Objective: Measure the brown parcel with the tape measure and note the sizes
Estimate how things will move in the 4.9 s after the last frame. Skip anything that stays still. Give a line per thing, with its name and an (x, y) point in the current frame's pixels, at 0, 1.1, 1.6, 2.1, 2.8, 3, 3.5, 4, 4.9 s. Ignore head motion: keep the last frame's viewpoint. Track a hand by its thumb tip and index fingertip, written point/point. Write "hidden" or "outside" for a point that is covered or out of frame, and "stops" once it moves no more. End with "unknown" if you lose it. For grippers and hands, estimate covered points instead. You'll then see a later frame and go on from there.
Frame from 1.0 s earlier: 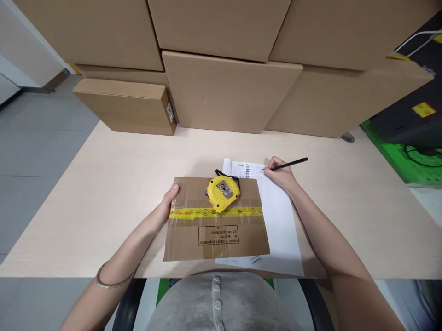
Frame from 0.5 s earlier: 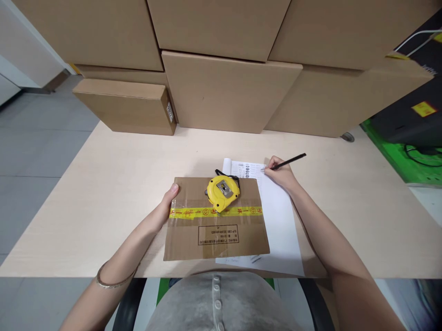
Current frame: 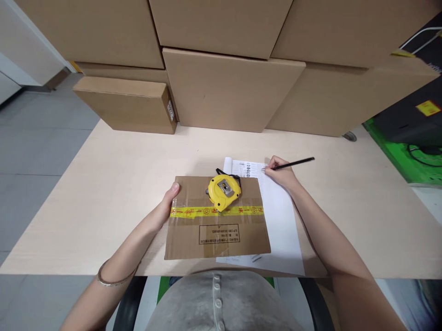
yellow tape measure: (224, 191) (224, 191) (224, 191) (224, 191) (188, 204) (182, 207) (287, 207) (288, 207) (192, 211)
black pen: (289, 164) (292, 166) (274, 166) (261, 207) stops
right hand: (262, 168)/(273, 169) (263, 168)/(273, 169) (265, 176)/(275, 188) (246, 176)/(244, 166) (178, 218)/(174, 192) (174, 221)/(167, 201) (275, 217)/(272, 201) (279, 218)/(277, 204) (187, 225)/(188, 203)

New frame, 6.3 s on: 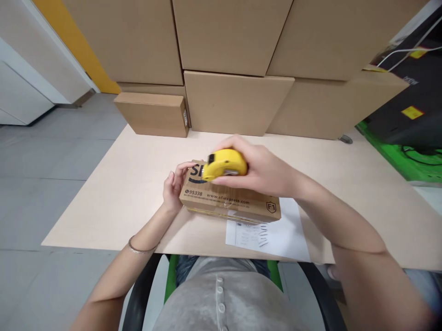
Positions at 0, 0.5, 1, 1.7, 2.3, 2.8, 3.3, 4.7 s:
brown SF parcel with yellow tape: (231, 191) (233, 187) (233, 187) (228, 188) (224, 188) (221, 187) hidden (228, 192)
yellow tape measure: (226, 165) (256, 173) (301, 175) (198, 208) (300, 173) (254, 148) (218, 146) (227, 140)
left hand: (172, 170)/(193, 167) (188, 179)/(190, 172) (188, 177)/(190, 172) unknown
right hand: (216, 184)/(216, 159) (248, 185)/(239, 168) (292, 185)/(287, 169) (209, 205)/(194, 199) (288, 165)/(289, 169) (245, 148)/(246, 146) (211, 157)/(212, 146) (221, 146)/(227, 136)

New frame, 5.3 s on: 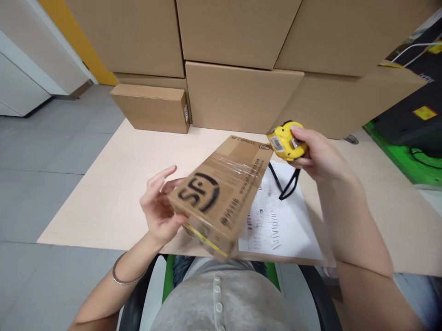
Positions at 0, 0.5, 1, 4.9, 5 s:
yellow tape measure: (288, 141) (270, 185) (253, 187) stops
black pen: (275, 177) (275, 177) (275, 177) (269, 154) (266, 156)
right hand: (281, 128)/(286, 142) (265, 174)/(261, 177) (275, 170)/(284, 177) (264, 165)/(274, 176) (264, 166)/(272, 177)

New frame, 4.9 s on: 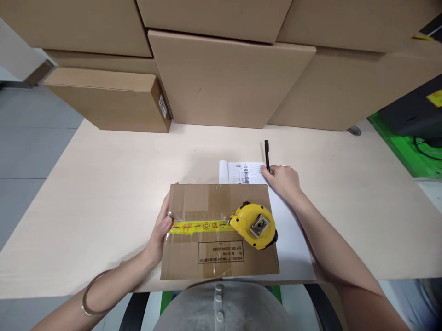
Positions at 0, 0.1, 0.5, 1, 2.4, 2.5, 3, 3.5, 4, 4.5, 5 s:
brown SF parcel with yellow tape: hidden hidden (219, 226) (212, 235) (221, 226) (220, 226) (219, 236) (212, 237) (219, 230) (218, 234) (217, 224)
yellow tape measure: (254, 225) (254, 225) (254, 225) (227, 229) (300, 215) (286, 217) (215, 209) (309, 231) (328, 266) (153, 236) (321, 211)
black pen: (267, 157) (264, 160) (263, 184) stops
right hand: (261, 167)/(272, 181) (261, 168)/(270, 181) (271, 182)/(258, 177) (227, 237)/(218, 209) (293, 226)/(286, 204) (276, 229)/(274, 211) (207, 222)/(217, 196) (297, 225)/(290, 219) (308, 278)/(298, 233) (157, 233)/(129, 213) (317, 222)/(298, 188)

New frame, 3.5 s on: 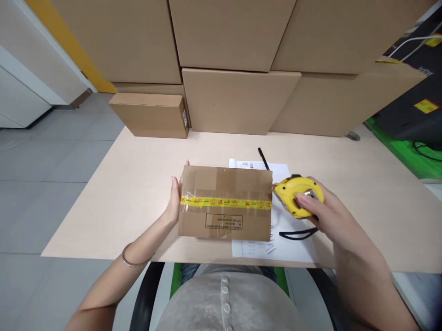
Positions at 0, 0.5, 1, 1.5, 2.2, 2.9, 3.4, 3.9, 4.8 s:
brown SF parcel with yellow tape: (226, 202) (231, 191) (230, 195) (230, 189) (230, 193) (230, 191) (228, 199) (231, 204) (231, 199)
yellow tape measure: (299, 197) (309, 212) (193, 179) (306, 181) (222, 176) (316, 188) (259, 150) (227, 150) (276, 156)
left hand: (169, 175)/(191, 162) (184, 190)/(190, 173) (174, 175)/(187, 174) (182, 181)/(185, 175) (162, 174)/(186, 175) (179, 188)/(194, 172) (229, 259)/(218, 209) (196, 145)/(218, 147) (216, 157)/(222, 156)
right hand: (290, 193)/(287, 194) (298, 225)/(290, 198) (192, 186)/(174, 174) (305, 189)/(291, 169) (219, 186)/(221, 175) (307, 183)/(305, 185) (253, 144)/(258, 150) (218, 162)/(217, 143) (267, 167)/(267, 144)

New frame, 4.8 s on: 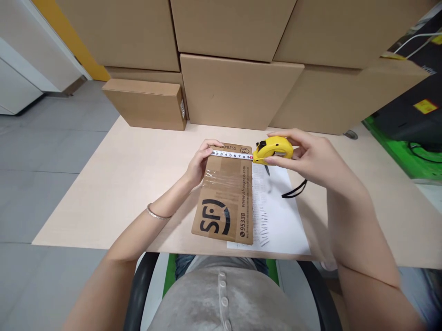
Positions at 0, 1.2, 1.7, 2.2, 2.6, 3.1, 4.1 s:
yellow tape measure: (274, 150) (302, 149) (278, 177) (248, 195) stops
black pen: (267, 168) (267, 168) (267, 168) (267, 168) (262, 154) (298, 152) (288, 162)
left hand: (213, 149)/(218, 148) (174, 183)/(172, 151) unknown
right hand: (264, 160)/(265, 138) (301, 137)/(296, 150) (275, 170)/(277, 173) (251, 180)/(246, 175) (264, 162)/(273, 170) (266, 157)/(275, 160) (261, 163)/(269, 166)

